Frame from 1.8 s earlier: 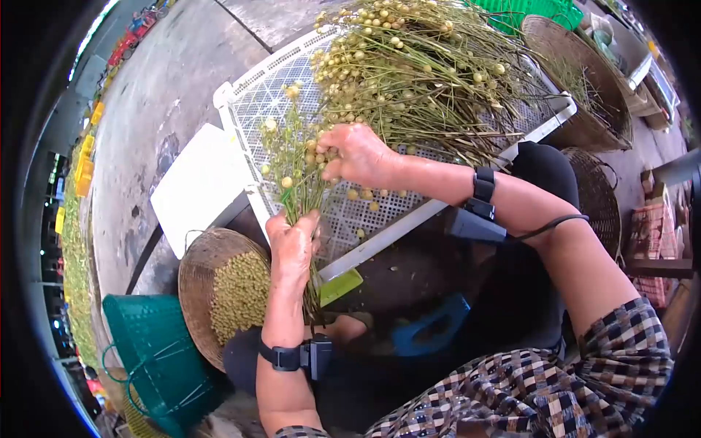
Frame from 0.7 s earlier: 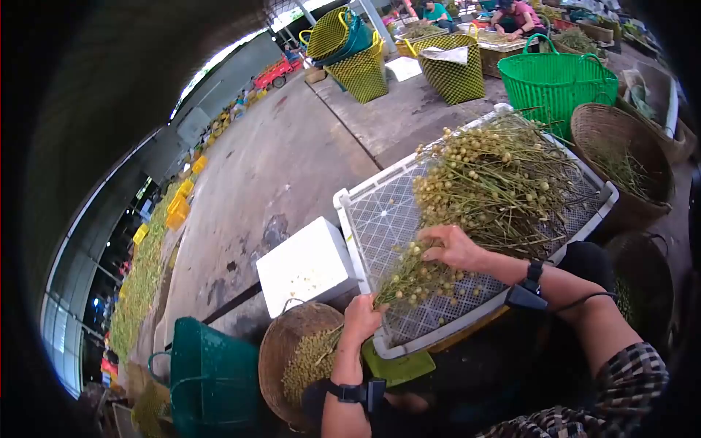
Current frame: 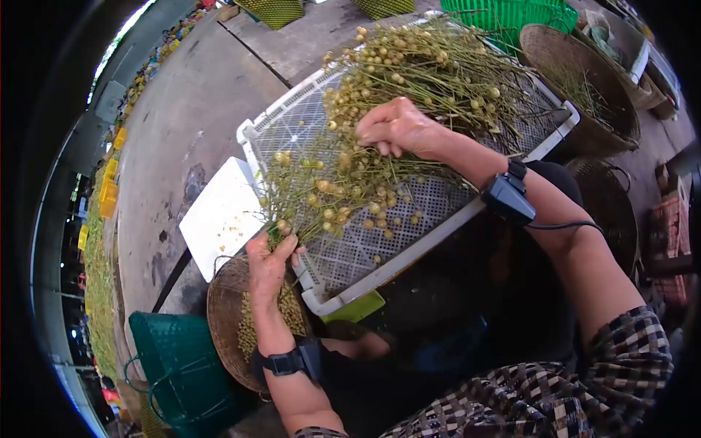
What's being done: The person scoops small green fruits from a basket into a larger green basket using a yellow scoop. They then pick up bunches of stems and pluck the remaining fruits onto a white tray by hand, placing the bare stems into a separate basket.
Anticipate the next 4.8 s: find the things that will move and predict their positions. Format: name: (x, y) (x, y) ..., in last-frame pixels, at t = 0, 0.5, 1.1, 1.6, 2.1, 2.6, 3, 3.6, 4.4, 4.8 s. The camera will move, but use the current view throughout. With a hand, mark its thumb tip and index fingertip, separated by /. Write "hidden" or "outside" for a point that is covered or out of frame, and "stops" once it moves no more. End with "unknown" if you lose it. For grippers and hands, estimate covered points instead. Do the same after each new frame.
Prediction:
bunch of green stems with small fruits: (301, 208) (310, 206) (322, 209) (316, 212) (314, 213) (318, 215) (316, 217) (321, 219) (332, 223) (340, 223)
left hand: (294, 237)/(292, 232) (301, 236)/(300, 234) (314, 237)/(312, 235) (308, 241)/(306, 239) (307, 242)/(306, 242) (314, 246)/(311, 240) (312, 249)/(310, 243) (316, 252)/(313, 243) (324, 254)/(321, 243) (330, 254)/(328, 243)
right hand: (364, 135)/(361, 134) (350, 171)/(352, 172) (351, 131)/(354, 135) (354, 166)/(363, 174) (360, 133)/(358, 133) (349, 180)/(345, 180) (364, 169)/(362, 177) (356, 185)/(345, 186) (353, 156)/(331, 151) (361, 174)/(341, 175)

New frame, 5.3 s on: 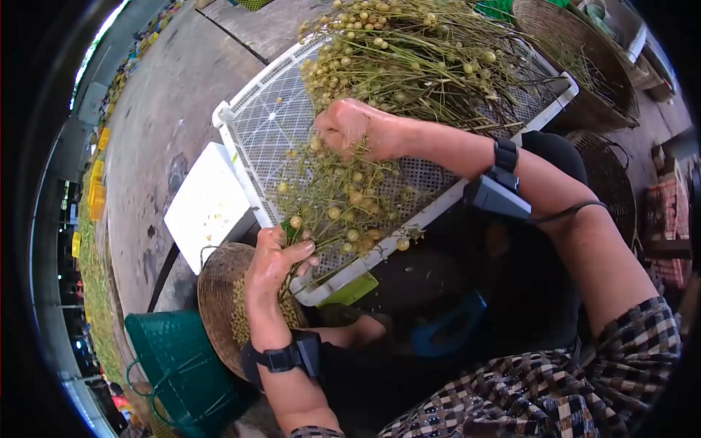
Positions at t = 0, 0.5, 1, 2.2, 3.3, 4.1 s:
bunch of green stems with small fruits: (321, 210) (322, 210) (324, 213) (332, 220) (310, 203) (299, 199)
left hand: (313, 245)/(307, 231) (313, 243)/(309, 233) (315, 244)/(310, 235) (323, 250)/(315, 235) (308, 240)/(309, 225) (301, 230)/(304, 223)
right hand: (329, 149)/(332, 145) (329, 156)/(321, 159) (319, 152)/(310, 154) (323, 134)/(315, 140) (352, 157)/(326, 145) (326, 136)/(316, 140)

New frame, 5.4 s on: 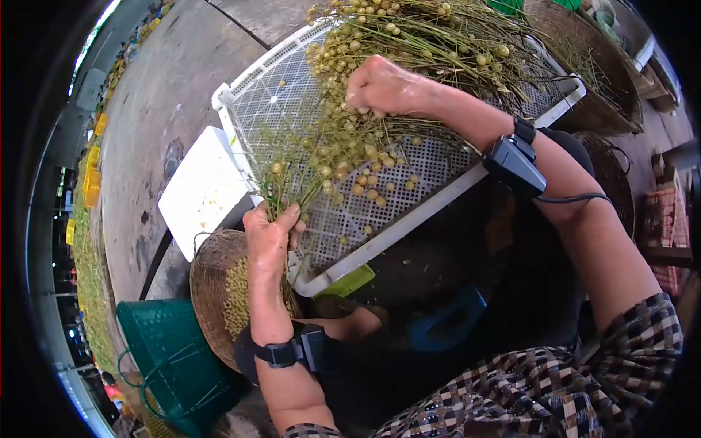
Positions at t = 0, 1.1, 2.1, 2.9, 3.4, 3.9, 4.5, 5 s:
bunch of green stems with small fruits: (294, 181) (295, 177) (272, 176) (279, 176) (282, 176) (279, 182) (271, 194) (271, 194)
left hand: (297, 206)/(294, 206) (320, 210)/(316, 197) (287, 183)/(294, 194) (290, 183)/(301, 199) (297, 187)/(303, 199) (297, 190)/(305, 206) (288, 192)/(300, 206) (289, 200)/(300, 213)
right hand: (353, 108)/(358, 110) (331, 152)/(347, 143) (315, 162)/(319, 156) (322, 133)/(323, 127) (328, 135)/(324, 128) (331, 133)/(325, 131) (321, 64)/(249, 15) (276, 97)/(264, 90)

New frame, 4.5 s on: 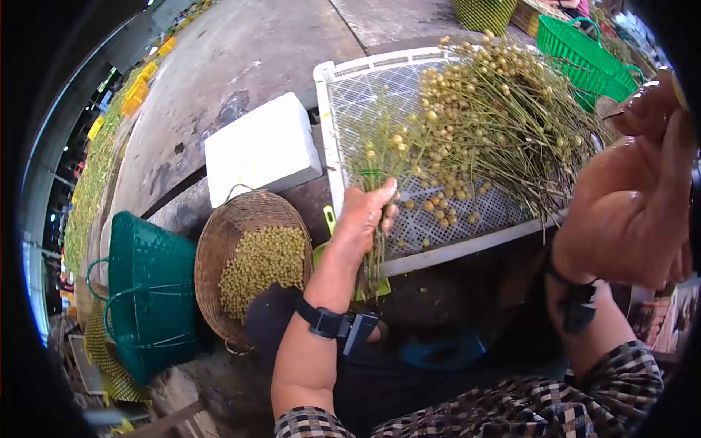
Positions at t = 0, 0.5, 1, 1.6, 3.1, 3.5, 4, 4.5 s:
bunch of green stems with small fruits: (376, 173) (379, 173) (420, 172) (419, 174) (408, 175) (402, 174) (385, 171) (405, 177)
left hand: (395, 178)/(395, 195) (395, 185)/(395, 201) (429, 191)/(424, 205) (431, 189)/(423, 205) (422, 187)/(420, 193) (417, 181)/(414, 189) (398, 170)/(403, 188) (416, 173)/(418, 178)
right hand: (580, 130)/(570, 91) (451, 102)/(441, 91) (486, 131)/(483, 121) (490, 122)/(487, 125) (452, 165)/(458, 159) (443, 164)/(451, 163) (476, 147)/(475, 141) (439, 178)/(448, 192)

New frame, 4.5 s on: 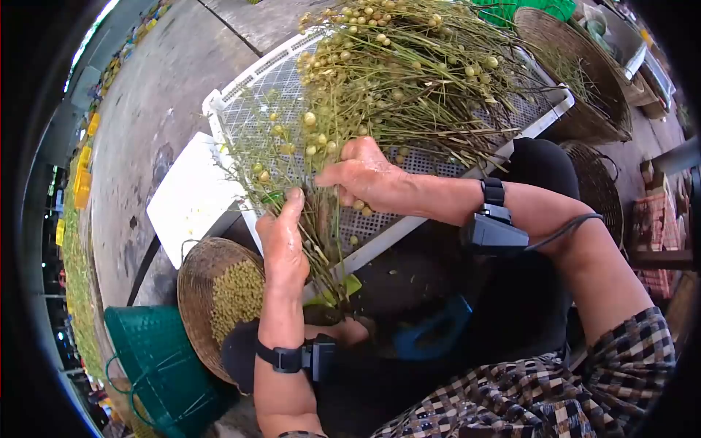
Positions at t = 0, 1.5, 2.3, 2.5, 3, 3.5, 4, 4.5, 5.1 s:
bunch of green stems with small fruits: (287, 195) (304, 187) (306, 190) (310, 189) (291, 187) (297, 186) (289, 189) (293, 188) (295, 190)
left hand: (293, 187)/(305, 187) (317, 194)/(320, 199) (322, 206)/(320, 205) (326, 209)/(328, 203) (308, 208)/(305, 201) (318, 206)/(309, 195) (309, 205)/(302, 195) (310, 208)/(305, 196) (296, 192)/(305, 195)
right hand: (318, 182)/(338, 190) (330, 155)/(335, 150) (325, 156)/(330, 155) (336, 162)/(337, 157) (339, 122)/(345, 133) (340, 139)/(338, 142) (334, 142)/(332, 142) (337, 135)/(345, 136) (338, 148)/(346, 145)

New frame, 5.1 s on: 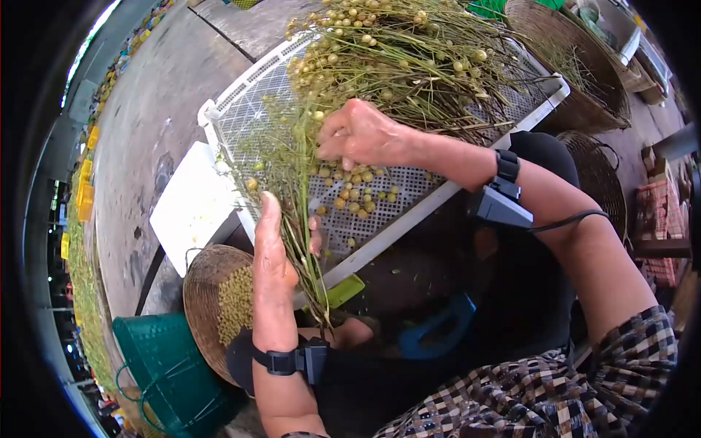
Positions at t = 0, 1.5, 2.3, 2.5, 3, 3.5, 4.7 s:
bunch of green stems with small fruits: (287, 197) (275, 197) (283, 199) (284, 200) (269, 197) (281, 199) (317, 202)
left hand: (287, 200)/(298, 201) (297, 208)/(307, 218) (298, 206)/(313, 227) (302, 208)/(313, 228) (287, 208)/(301, 228) (297, 210)/(310, 230) (354, 234)/(347, 222)
right hand: (327, 153)/(336, 150) (319, 128)/(323, 138) (308, 165)/(307, 157) (316, 153)/(318, 154) (335, 138)/(320, 126) (329, 118)/(322, 116) (330, 175)/(321, 172)

